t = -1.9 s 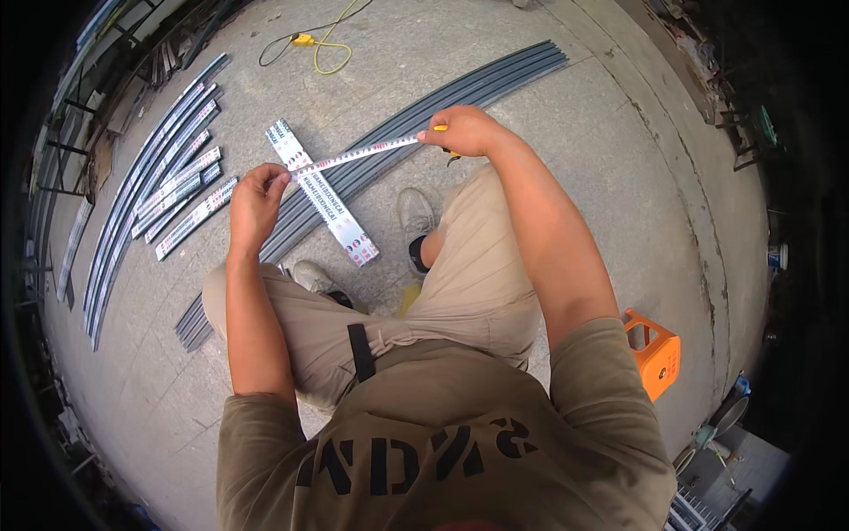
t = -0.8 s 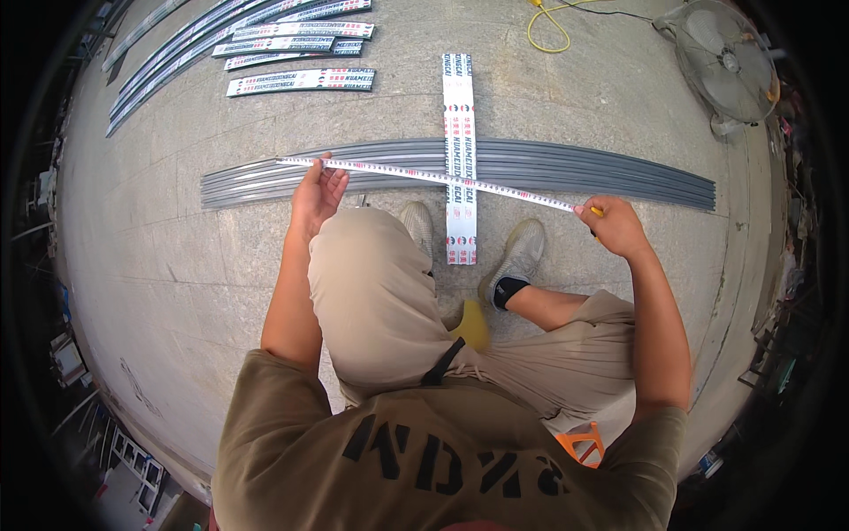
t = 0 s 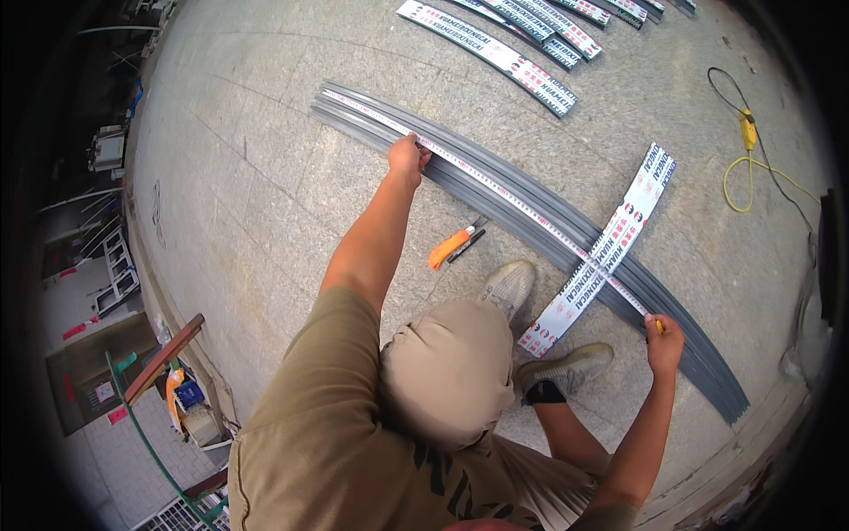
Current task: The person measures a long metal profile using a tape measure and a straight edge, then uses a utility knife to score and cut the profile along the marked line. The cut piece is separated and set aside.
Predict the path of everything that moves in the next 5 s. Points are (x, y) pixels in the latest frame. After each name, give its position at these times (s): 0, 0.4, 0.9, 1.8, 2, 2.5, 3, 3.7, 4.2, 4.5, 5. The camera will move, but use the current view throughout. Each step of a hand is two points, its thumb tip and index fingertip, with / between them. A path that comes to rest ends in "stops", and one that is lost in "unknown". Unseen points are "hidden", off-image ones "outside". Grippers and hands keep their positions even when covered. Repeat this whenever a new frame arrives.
yellow tape measure: (659, 328) (650, 303) (648, 295) (643, 274) stops
left hand: (412, 133)/(421, 138) (436, 131)/(437, 134) (441, 129)/(442, 133) (560, 290)/(553, 284) (562, 296)/(560, 290) (558, 294)/(559, 287) stops
right hand: (649, 317)/(652, 325) (640, 291)/(643, 299) (636, 283)/(639, 291) (634, 264)/(637, 271) stops

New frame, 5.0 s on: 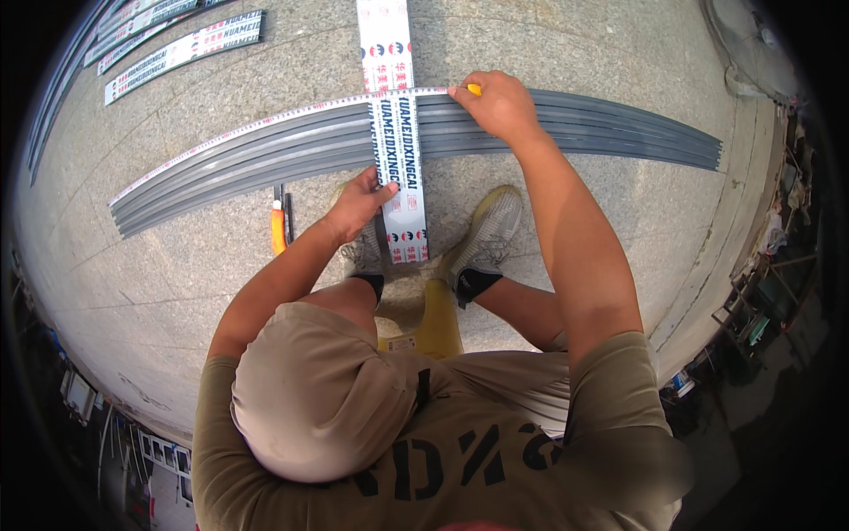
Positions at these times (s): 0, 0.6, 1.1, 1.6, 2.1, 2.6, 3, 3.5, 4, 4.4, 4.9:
yellow tape measure: (475, 92) (484, 117) (497, 163) (496, 166) (489, 162) (477, 155) stops
left hand: (397, 184)/(398, 174) (371, 181)/(369, 171) (266, 199)/(274, 180) (253, 193)/(256, 184) (267, 193)/(275, 186) (369, 189)/(370, 181) (396, 184)/(396, 176) (394, 184)/(389, 168) unknown
right hand: (451, 92)/(466, 93) (456, 117)/(471, 116) (475, 165)/(486, 163) (474, 168)/(486, 165) (467, 162)/(479, 157) (456, 157)/(471, 156) stops

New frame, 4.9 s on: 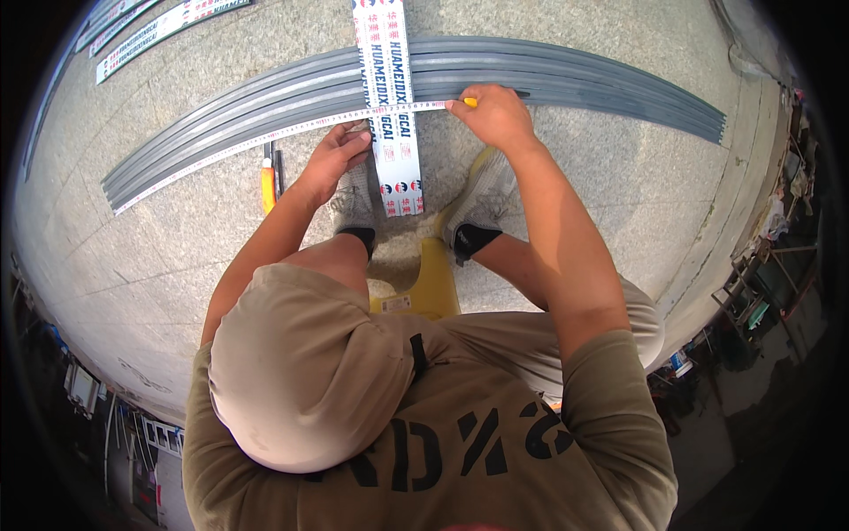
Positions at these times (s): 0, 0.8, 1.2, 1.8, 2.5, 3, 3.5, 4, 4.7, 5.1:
yellow tape measure: (471, 104) (483, 95) (482, 75) (482, 67) (471, 38) (467, 38) (468, 38) (467, 39) (476, 42) (503, 113)
left hand: (366, 132)/(363, 122) (229, 136)/(235, 126) (230, 114)/(233, 108) (232, 107)/(235, 101) (348, 126)/(356, 124) (361, 143)/(363, 140) (357, 146)/(358, 142) (354, 149)/(357, 144) (343, 157)/(343, 150) (274, 176)/(260, 167)
right hand: (448, 106)/(465, 105) (461, 94)/(475, 100) (459, 73)/(474, 77) (460, 64)/(476, 69) (448, 42)/(464, 45) (444, 40)/(460, 42) (443, 41)/(459, 42) (444, 41)/(459, 42) (451, 43)/(467, 46) (478, 99)/(485, 105)

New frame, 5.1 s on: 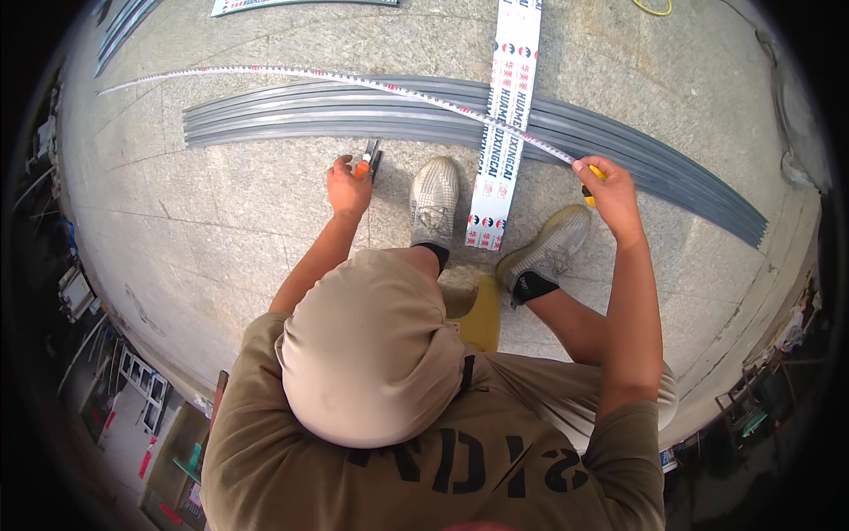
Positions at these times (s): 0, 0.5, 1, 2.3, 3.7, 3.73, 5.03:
yellow tape measure: (594, 182) (596, 229) (589, 238) (617, 256) stops
orange utility knife: (362, 167) (355, 173) (377, 157) (577, 184) (554, 177) (554, 177) (545, 138)
left hand: (362, 173)/(351, 160) (356, 180)/(345, 174) (379, 149)/(374, 143) (483, 155)/(504, 90) (481, 149)/(500, 92) stops
right hand: (575, 164)/(577, 170) (595, 200)/(588, 206) (583, 223)/(593, 229) (555, 175)/(551, 176) (547, 155)/(529, 180) (547, 154)/(529, 179) (523, 131)/(523, 147)

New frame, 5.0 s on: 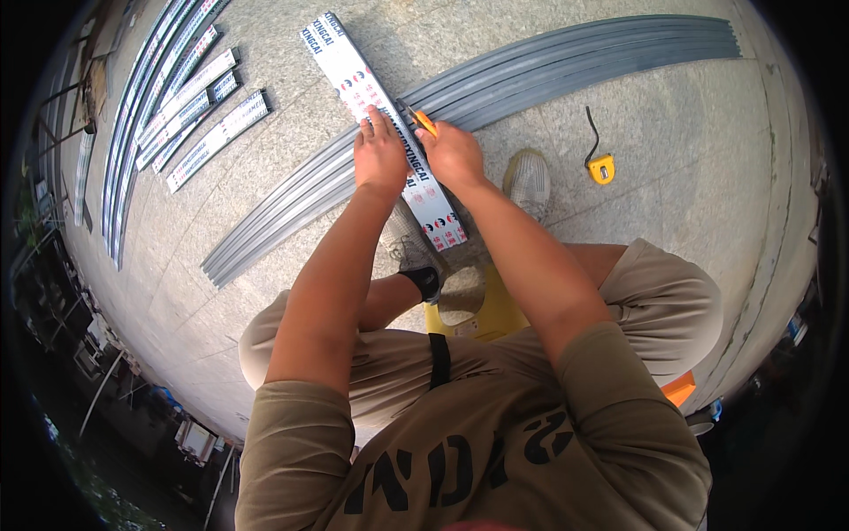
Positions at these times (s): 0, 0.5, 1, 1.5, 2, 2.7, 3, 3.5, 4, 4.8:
orange utility knife: (428, 126) (417, 127) (408, 126) (410, 126) (409, 127) (410, 126) (409, 125) (409, 125) (412, 130) (415, 134)
left hand: (406, 171)/(380, 115) (401, 170)/(379, 116) (390, 146)/(377, 114) (389, 145)/(378, 115) (389, 144)/(378, 115) (393, 154)/(378, 115) (386, 144)/(378, 114) (388, 145)/(379, 114) stops
right hand: (418, 131)/(434, 140) (419, 138)/(428, 136) (415, 143)/(421, 139) (416, 142)/(420, 141) (416, 143)/(421, 142) (417, 146)/(423, 141) (416, 140)/(420, 139) (416, 141)/(419, 140) (418, 147)/(423, 145) (420, 155)/(425, 151)

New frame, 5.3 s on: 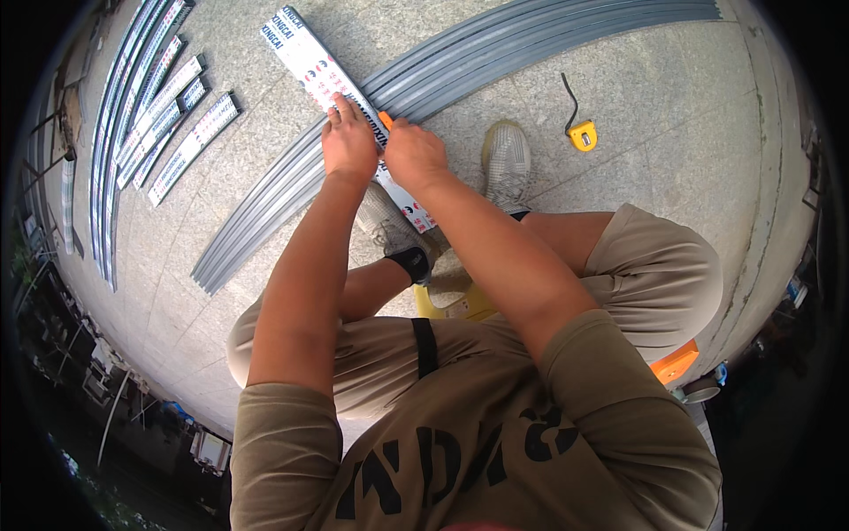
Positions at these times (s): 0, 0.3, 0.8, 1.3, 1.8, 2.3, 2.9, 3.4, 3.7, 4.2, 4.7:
orange utility knife: (389, 122) (393, 129) (383, 112) (387, 121) (393, 129) (393, 126) (399, 137) (400, 139) (402, 139) (393, 127) (402, 141)
right hand: (386, 149)/(401, 138) (401, 150)/(407, 143) (389, 132)/(399, 126) (388, 147)/(401, 136) (398, 153)/(405, 144) (405, 149)/(408, 143) (406, 158)/(411, 150) (409, 158)/(412, 154) (413, 158)/(415, 155) (403, 150)/(406, 143) (412, 158)/(415, 155)

